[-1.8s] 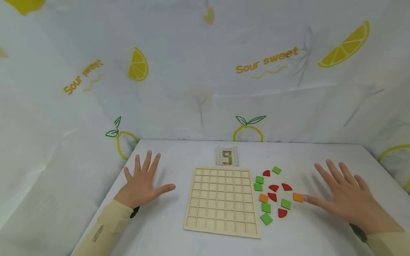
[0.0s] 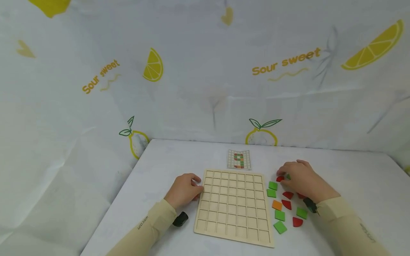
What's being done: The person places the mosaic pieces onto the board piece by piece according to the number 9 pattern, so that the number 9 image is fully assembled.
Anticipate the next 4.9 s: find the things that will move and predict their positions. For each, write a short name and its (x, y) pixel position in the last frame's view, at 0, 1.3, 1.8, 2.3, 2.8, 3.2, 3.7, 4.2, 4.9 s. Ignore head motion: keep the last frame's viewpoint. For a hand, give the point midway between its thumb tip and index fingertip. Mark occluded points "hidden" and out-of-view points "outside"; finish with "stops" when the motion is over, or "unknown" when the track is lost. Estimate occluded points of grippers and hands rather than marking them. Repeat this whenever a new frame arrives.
red quarter-circle mosaic piece: (280, 178) (267, 172) (236, 174) (224, 179) (223, 182) stops
right hand: (285, 181) (272, 177) (241, 179) (230, 183) (229, 185) stops

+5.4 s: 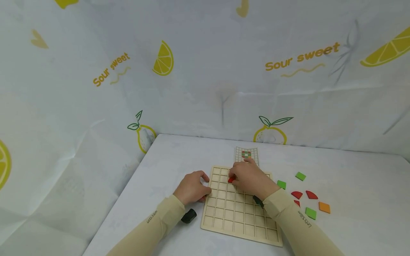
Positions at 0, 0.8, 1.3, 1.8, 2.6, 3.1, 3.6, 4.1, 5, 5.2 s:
green square mosaic piece: (300, 176) (300, 176) (300, 176) (301, 176) (301, 176) (301, 176) (302, 176) (301, 176) (268, 173) (259, 174)
right hand: (238, 185) (238, 185) (240, 181) (293, 174) (311, 180) (311, 180) (311, 181) (310, 180) (275, 176) (266, 176)

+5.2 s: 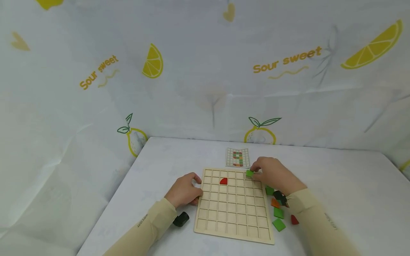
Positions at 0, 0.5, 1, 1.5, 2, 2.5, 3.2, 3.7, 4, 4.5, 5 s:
green square mosaic piece: (250, 174) (236, 178) (232, 181) stops
right hand: (257, 176) (243, 180) (239, 182) (239, 182) (240, 183) (239, 183) (239, 183) (269, 183) (296, 189) (307, 195) (306, 194)

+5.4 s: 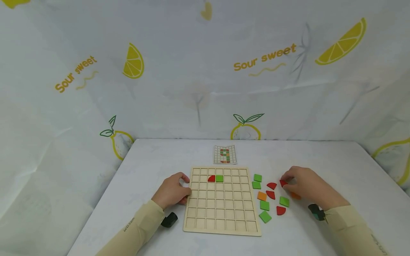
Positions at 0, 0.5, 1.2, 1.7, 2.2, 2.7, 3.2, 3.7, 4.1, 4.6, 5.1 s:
red quarter-circle mosaic piece: (284, 183) (283, 182) (281, 179) (257, 174) (233, 174) (227, 176) stops
right hand: (289, 186) (289, 186) (286, 184) (261, 178) (237, 179) (231, 181) (230, 181) (231, 180) (232, 180) (231, 181) (255, 175)

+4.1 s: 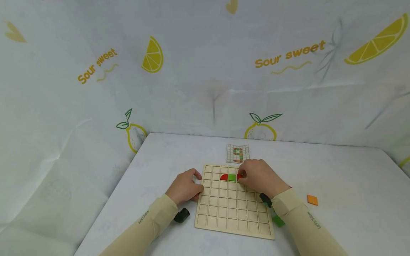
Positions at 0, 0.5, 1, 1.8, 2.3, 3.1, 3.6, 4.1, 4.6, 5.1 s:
green square mosaic piece: hidden hidden hidden (272, 179) (272, 179) (271, 176) (268, 176) (244, 175) (227, 182) (223, 183)
right hand: (246, 180) (245, 181) (270, 176) (282, 182) (282, 182) (280, 180) (276, 181) (252, 179) (235, 185) (232, 186)

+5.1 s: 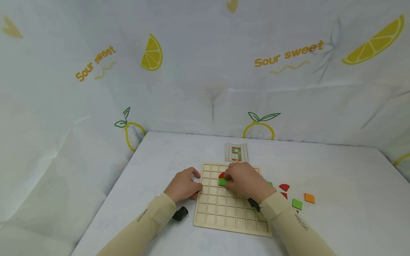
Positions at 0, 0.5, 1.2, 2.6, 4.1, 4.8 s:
green square mosaic piece: (297, 204) (297, 204) hidden (296, 203) (281, 190) (249, 182)
right hand: (231, 185) (229, 185) (240, 186) (303, 209) (286, 195) (255, 186)

